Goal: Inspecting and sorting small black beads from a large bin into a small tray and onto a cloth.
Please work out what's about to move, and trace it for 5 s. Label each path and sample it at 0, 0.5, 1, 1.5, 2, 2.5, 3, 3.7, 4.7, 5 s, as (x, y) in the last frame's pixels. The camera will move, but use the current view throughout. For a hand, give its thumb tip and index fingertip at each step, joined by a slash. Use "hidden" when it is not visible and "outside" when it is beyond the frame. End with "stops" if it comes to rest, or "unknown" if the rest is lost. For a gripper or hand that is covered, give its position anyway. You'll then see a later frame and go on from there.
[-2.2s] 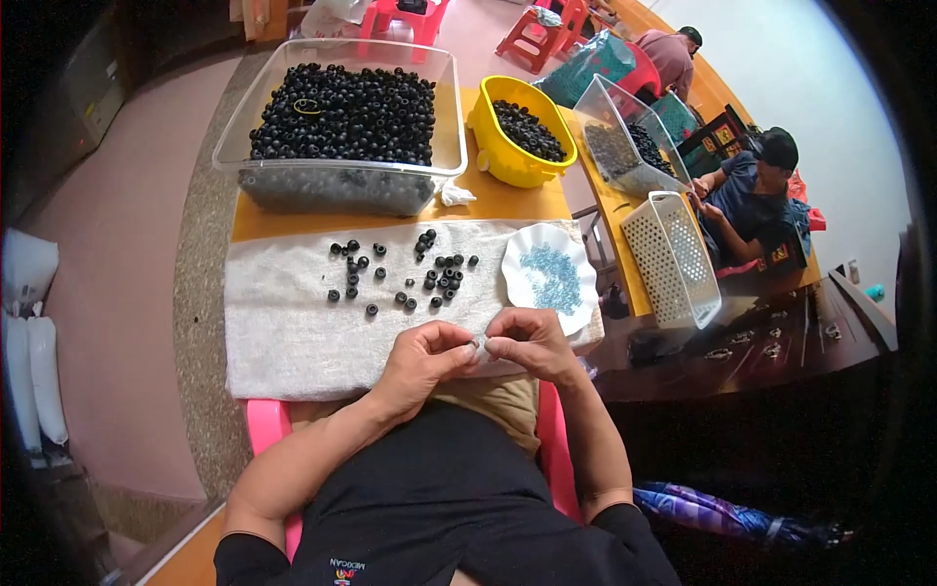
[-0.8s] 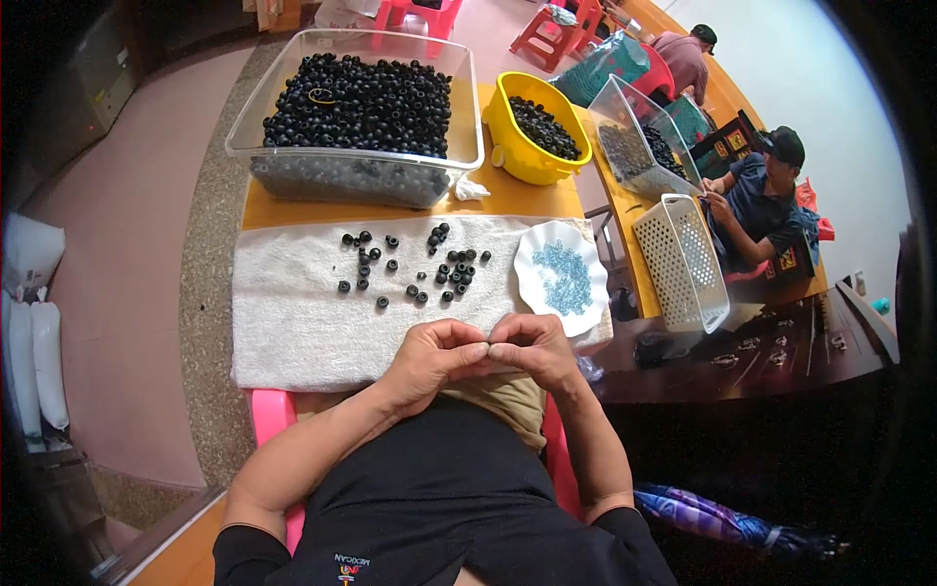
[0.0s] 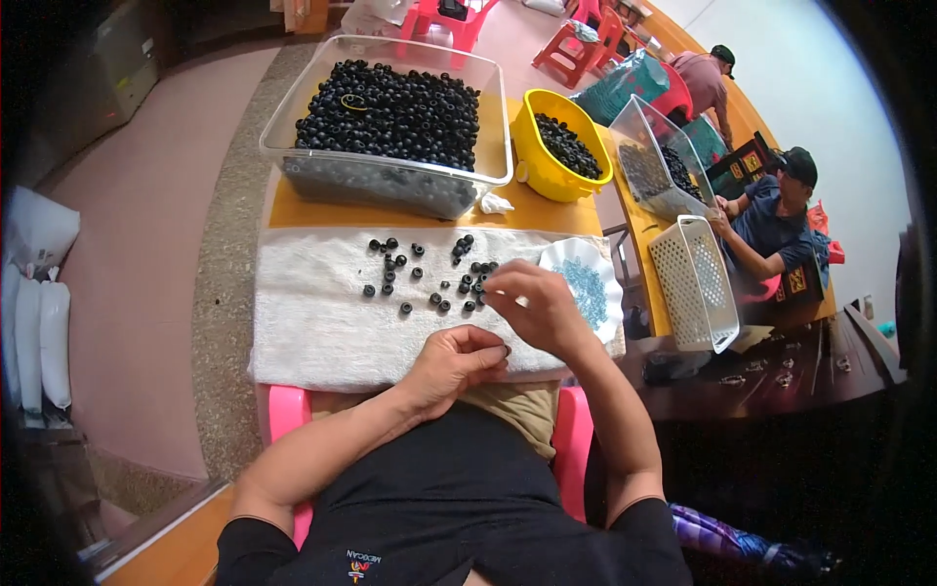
small black plug: (444, 284) hidden hidden hidden (505, 339) (503, 341) (502, 338) (502, 336) hidden hidden
right hand: (494, 295)/(495, 285) (455, 286)/(452, 282) (494, 310)/(494, 301) (499, 333)/(503, 326) (511, 347)/(513, 342) stops

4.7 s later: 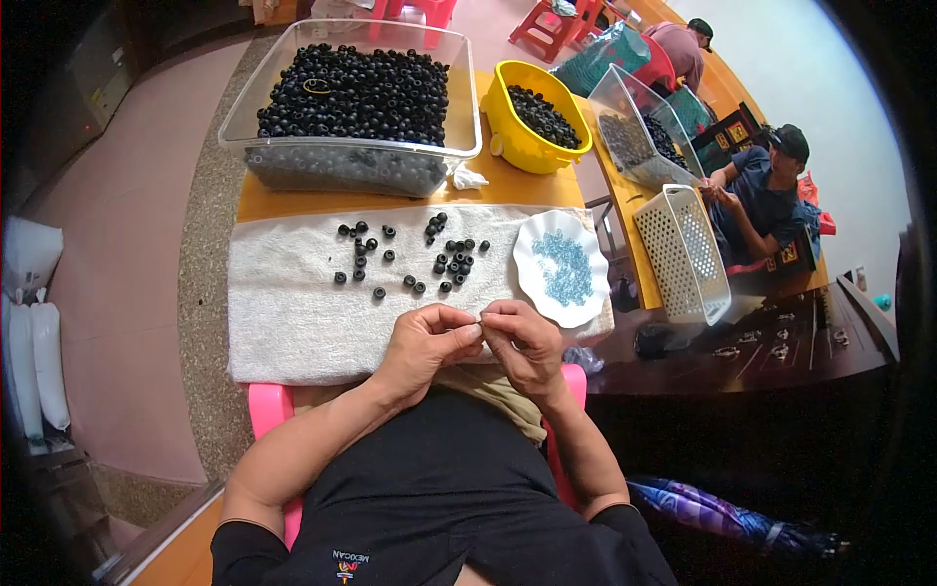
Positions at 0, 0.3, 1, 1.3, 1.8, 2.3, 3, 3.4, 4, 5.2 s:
black round bead: (480, 322) (482, 325) (479, 326) (479, 324) (469, 321) (474, 324) (473, 325) (476, 322) (495, 314) (576, 196)
right hand: (488, 331)/(486, 320) (491, 332)/(489, 322) (484, 339)/(488, 317) (478, 337)/(487, 313) (475, 331)/(476, 316) (474, 333)/(476, 313) (469, 334)/(478, 308) (474, 326)/(493, 296) (492, 321)/(510, 292) (575, 199)/(582, 186)

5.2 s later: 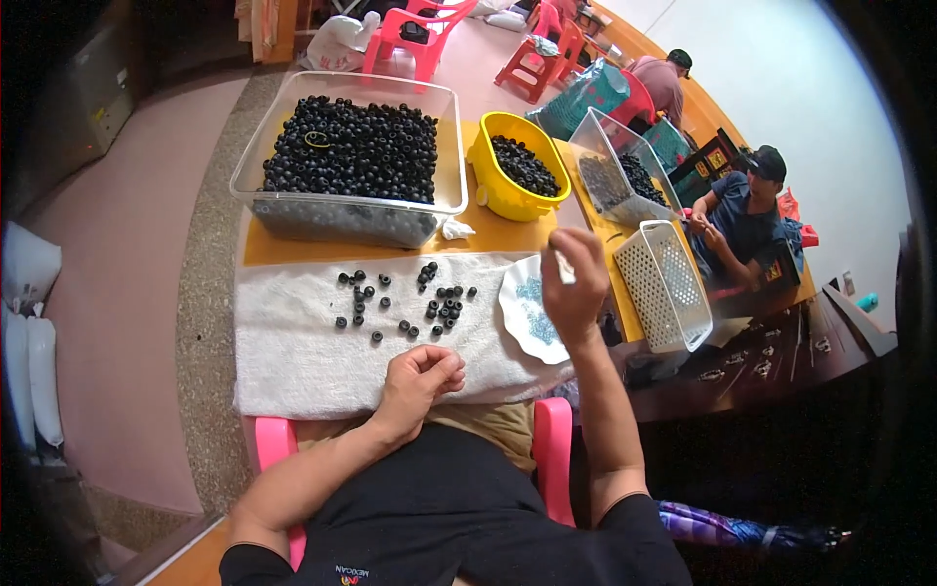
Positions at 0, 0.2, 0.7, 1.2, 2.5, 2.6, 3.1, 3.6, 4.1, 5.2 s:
black round bead: (552, 245) (566, 181) hidden hidden hidden hidden hidden hidden hidden hidden
black round bead: (384, 302) (384, 302) (384, 302) (384, 302) (403, 290) (404, 292) (431, 313) (452, 339) (453, 344) hidden
left hand: (454, 357)/(456, 361) (454, 359)/(457, 362) (463, 365)/(464, 367) (477, 380)/(478, 380) (475, 371)/(475, 375) (473, 370)/(474, 374) (444, 344)/(440, 331) (448, 349)/(452, 334) (451, 349)/(456, 348) (418, 329)/(424, 325)
right hand: (551, 247)/(557, 236) (565, 186)/(569, 173) (507, 226)/(508, 218) (408, 312)/(406, 301) (411, 299)/(403, 284) (413, 302)/(404, 286) (433, 321)/(438, 311) (455, 342)/(460, 333) (463, 350)/(464, 346) (449, 331)/(451, 328)

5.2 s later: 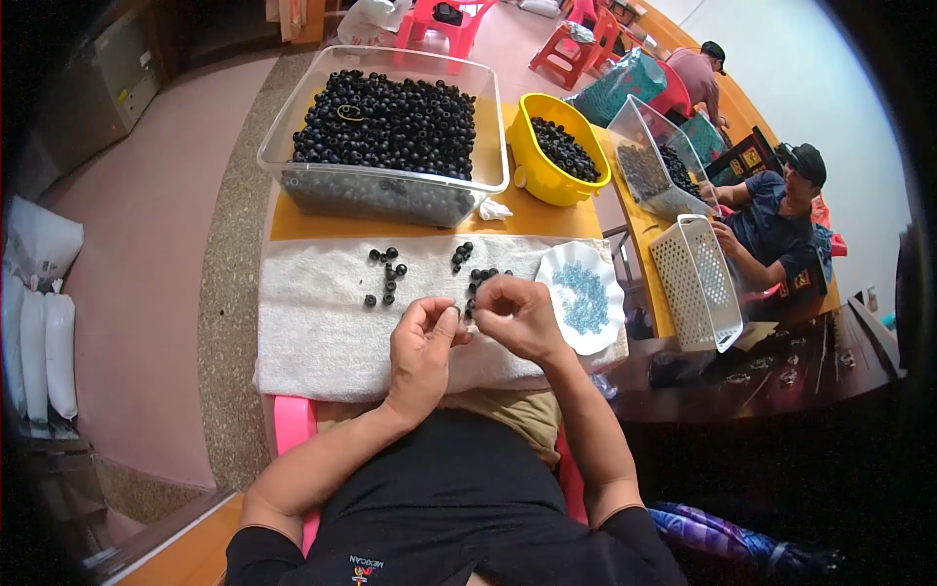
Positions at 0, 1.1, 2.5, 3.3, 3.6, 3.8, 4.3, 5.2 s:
left hand: (452, 311)/(458, 306) (494, 356)/(493, 354) (495, 358)/(491, 354) (496, 353)/(494, 350) (494, 351)/(494, 348) (495, 353)/(493, 349) (490, 348)/(489, 345) (508, 369)/(509, 362)
right hand: (483, 314)/(486, 311) (574, 302)/(574, 292) (568, 290)/(565, 285) (521, 337)/(513, 345) (505, 345)/(497, 350) (506, 346)/(499, 351) (514, 361)/(510, 342) (461, 291)/(462, 289)

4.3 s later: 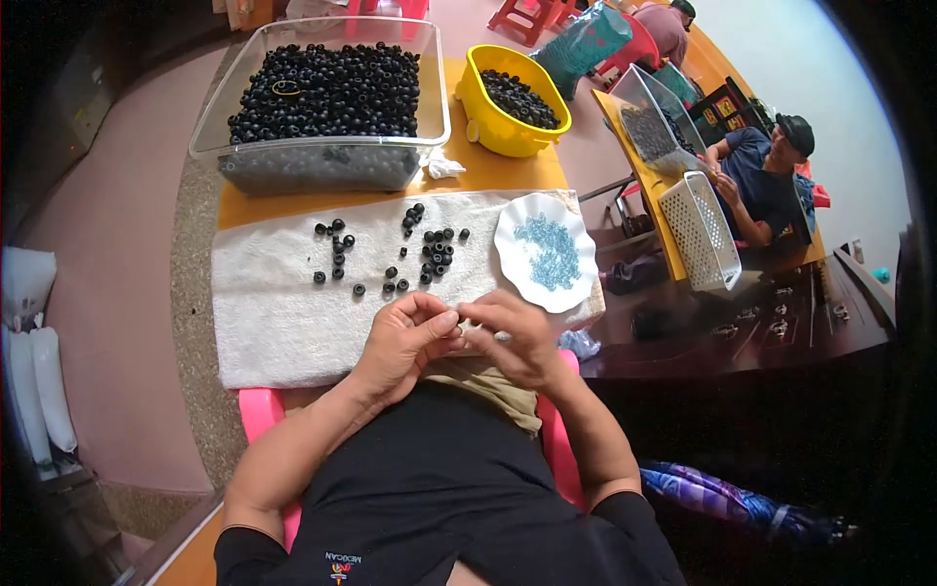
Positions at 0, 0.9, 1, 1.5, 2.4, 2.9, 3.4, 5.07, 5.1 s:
small black plug: (403, 252) hidden hidden hidden hidden (461, 310) (466, 308) (457, 309) (458, 309)
left hand: (447, 314)/(447, 311) (467, 335)/(470, 327) (467, 334)/(470, 326) (463, 330)/(464, 321) (454, 317)/(457, 304) (457, 321)/(459, 314) (456, 321)/(459, 311) (453, 318)/(450, 310) (453, 317)/(450, 310)
right hand: (475, 325)/(468, 305) (415, 256)/(416, 253) (412, 255)/(414, 254) (418, 259)/(411, 252) (462, 309)/(462, 301) (468, 314)/(465, 308) (474, 311)/(467, 302) (471, 323)/(468, 299) (470, 324)/(469, 300)

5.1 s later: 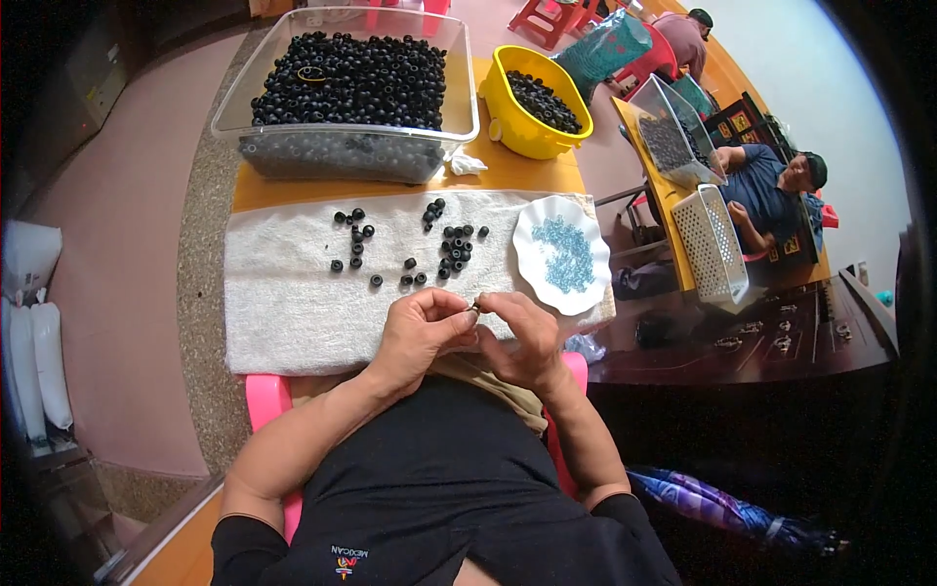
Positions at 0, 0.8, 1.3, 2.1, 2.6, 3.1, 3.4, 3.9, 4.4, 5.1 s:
black round bead: (474, 311) (482, 313) (480, 319) (479, 316) (481, 322) (527, 231) hidden hidden hidden hidden
left hand: (470, 315)/(466, 307) (471, 308)/(483, 320) (469, 314)/(478, 329) (468, 312)/(478, 323) (472, 320)/(480, 329) (474, 321)/(482, 318) (480, 334)/(482, 328) (484, 338)/(486, 331) (483, 337)/(487, 336) (480, 329)/(481, 330)
right hand: (485, 322)/(487, 298) (480, 321)/(496, 295) (482, 325)/(484, 297) (479, 324)/(487, 295) (478, 327)/(485, 300) (527, 240)/(532, 222) (569, 131)/(576, 119) (508, 207)/(505, 189) (443, 235)/(440, 220) (444, 240)/(443, 230)

